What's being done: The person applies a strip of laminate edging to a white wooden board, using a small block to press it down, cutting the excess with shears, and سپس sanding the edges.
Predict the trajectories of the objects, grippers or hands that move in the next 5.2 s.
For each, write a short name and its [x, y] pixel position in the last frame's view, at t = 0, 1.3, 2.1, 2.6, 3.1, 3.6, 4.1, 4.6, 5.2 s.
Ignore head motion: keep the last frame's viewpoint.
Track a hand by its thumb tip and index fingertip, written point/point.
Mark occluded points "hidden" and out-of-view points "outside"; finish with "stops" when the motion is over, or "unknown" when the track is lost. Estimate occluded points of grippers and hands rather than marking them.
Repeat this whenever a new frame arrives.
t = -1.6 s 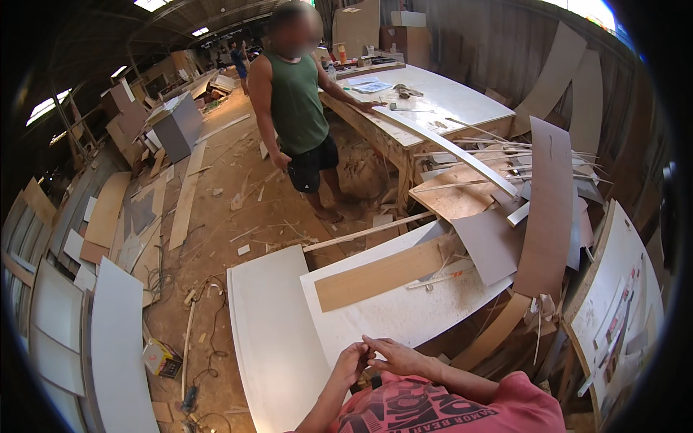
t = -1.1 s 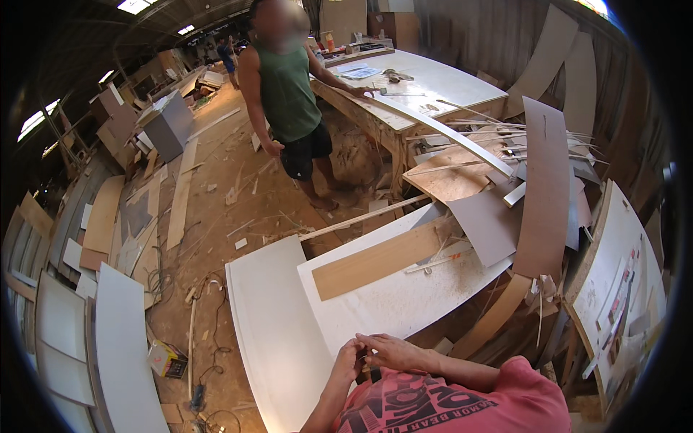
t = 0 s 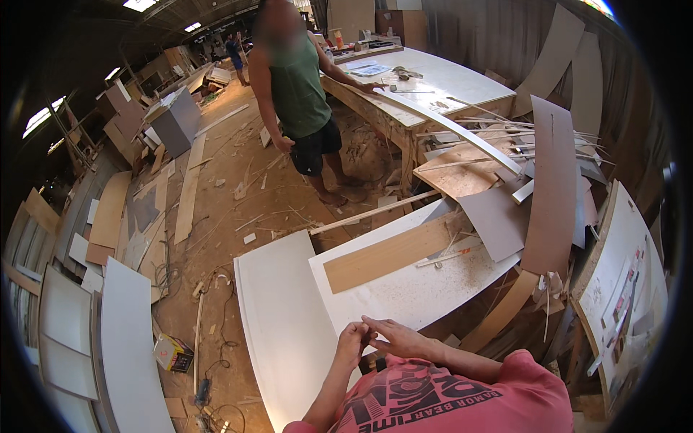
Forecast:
left hand: [364, 328]/[368, 331] [369, 331]/[371, 335] [369, 336]/[377, 340] [372, 331]/[376, 338] [373, 338]/[378, 339] [382, 336]/[388, 337] [441, 319]/[442, 324] [492, 314]/[491, 309] [460, 363]/[457, 361]
right hand: [373, 347]/[366, 322] [381, 345]/[372, 323] [382, 360]/[369, 334] [381, 347]/[377, 320] [379, 355]/[371, 329] [390, 354]/[381, 332] [483, 312]/[482, 285] [500, 336]/[507, 305] [470, 386]/[477, 357]

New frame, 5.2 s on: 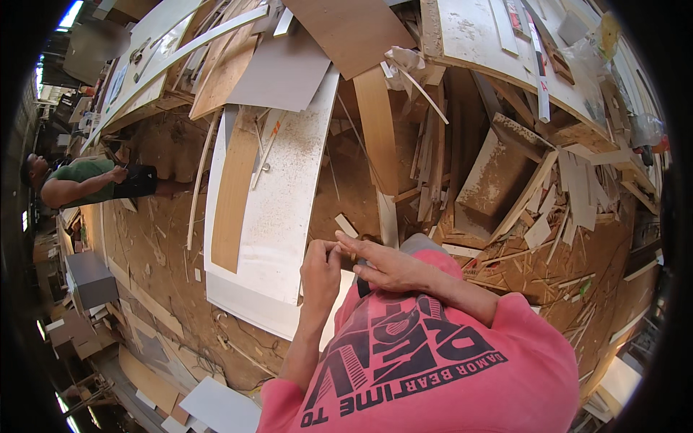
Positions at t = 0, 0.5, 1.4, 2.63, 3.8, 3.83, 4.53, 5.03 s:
left hand: [337, 248]/[333, 248] [409, 226]/[405, 225] [475, 224]/[473, 216] [448, 221]/[448, 220] [435, 224]/[435, 223] [431, 221]/[432, 221] [430, 234]/[433, 225] [405, 222]/[413, 206]
right hand: [360, 270]/[341, 233] [432, 255]/[429, 212] [474, 258]/[495, 224] [454, 228]/[450, 208] [442, 232]/[439, 223] [443, 233]/[440, 223] [435, 238]/[430, 218] [425, 237]/[427, 222]

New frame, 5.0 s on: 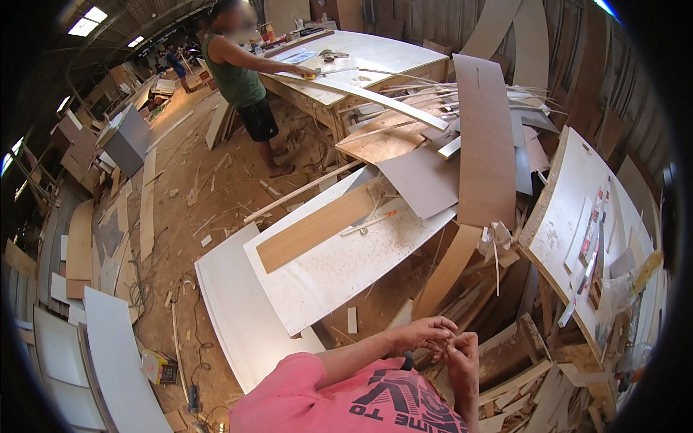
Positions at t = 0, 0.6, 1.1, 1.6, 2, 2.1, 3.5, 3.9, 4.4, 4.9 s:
left hand: [445, 332]/[452, 327] [440, 335]/[439, 335] [440, 334]/[438, 333] [436, 330]/[433, 329] [438, 332]/[436, 333] [439, 333]/[436, 333] [439, 351]/[439, 357] [433, 353]/[433, 358] [444, 376]/[447, 378] [458, 394]/[458, 390]
right hand: [452, 348]/[459, 340] [453, 340]/[456, 335] [448, 344]/[451, 329] [436, 354]/[447, 328] [442, 354]/[456, 327] [438, 355]/[451, 329] [443, 357]/[450, 347] [439, 357]/[445, 347] [451, 384]/[455, 379] [466, 406]/[470, 396]

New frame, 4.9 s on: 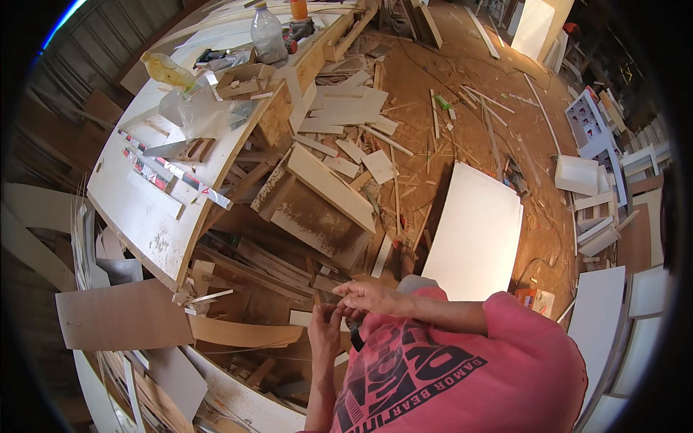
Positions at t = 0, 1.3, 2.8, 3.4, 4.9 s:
left hand: [338, 310]/[335, 308] [445, 142]/[444, 148] [426, 27]/[424, 32] outside/[402, 0] outside
right hand: [347, 300]/[336, 291] [496, 141]/[492, 139] [460, 26]/[458, 27] outside/[417, 3] outside

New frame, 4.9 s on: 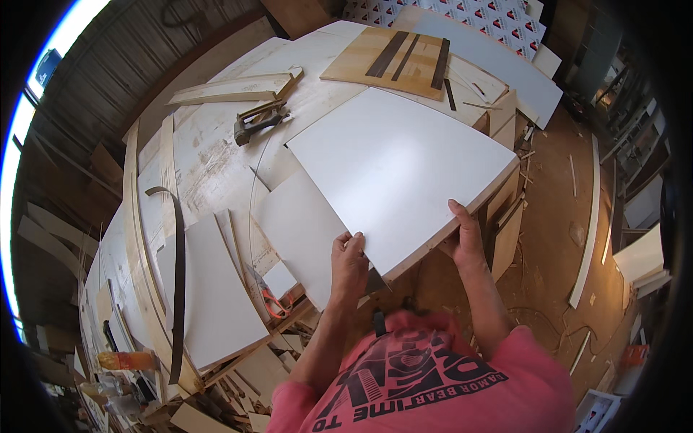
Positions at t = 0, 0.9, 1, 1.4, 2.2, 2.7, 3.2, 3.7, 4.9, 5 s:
white board with plywood back: [398, 173] [607, 256] [606, 262] [570, 272] [535, 254] [513, 229] stops
white laminated board: [300, 229] [300, 229] [300, 229] [300, 229] [300, 229] [300, 229] [348, 205] [362, 193] [370, 192] [370, 192]
left hand: [359, 231]/[357, 230] [461, 267]/[453, 274] [460, 273]/[447, 278] [455, 273]/[444, 282] [438, 308]/[425, 317] [395, 314]/[388, 319] [330, 313]/[328, 306] [348, 296]/[340, 288] [392, 143]/[381, 134] [393, 144]/[382, 134]
right hand: [454, 203]/[447, 195] [608, 294]/[606, 293] [603, 288]/[601, 288] [574, 280]/[572, 283] [530, 259]/[531, 262] [525, 236]/[525, 234] [462, 186]/[453, 190] [464, 172]/[461, 177] [390, 81]/[389, 77] [382, 81]/[380, 75]

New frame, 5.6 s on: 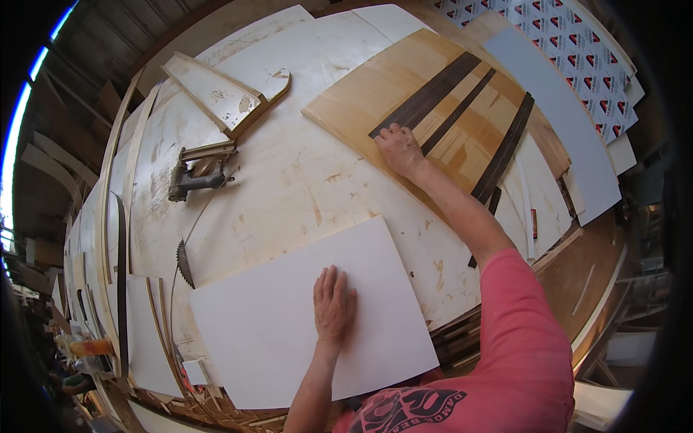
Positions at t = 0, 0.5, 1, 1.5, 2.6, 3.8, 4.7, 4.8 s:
dark laminate edging strip: [430, 97] [429, 98] [524, 10] [353, 356] [335, 377] stops
left hand: [351, 291]/[343, 273] [352, 289]/[344, 273] [354, 287]/[345, 272] [227, 338]/[262, 307] [256, 391]/[269, 391] [253, 395]/[244, 390] stops
right hand: [387, 147]/[383, 144] [396, 143]/[391, 138] [561, 19]/[552, 3] [589, 401]/[599, 399] [479, 346]/[483, 338] stops

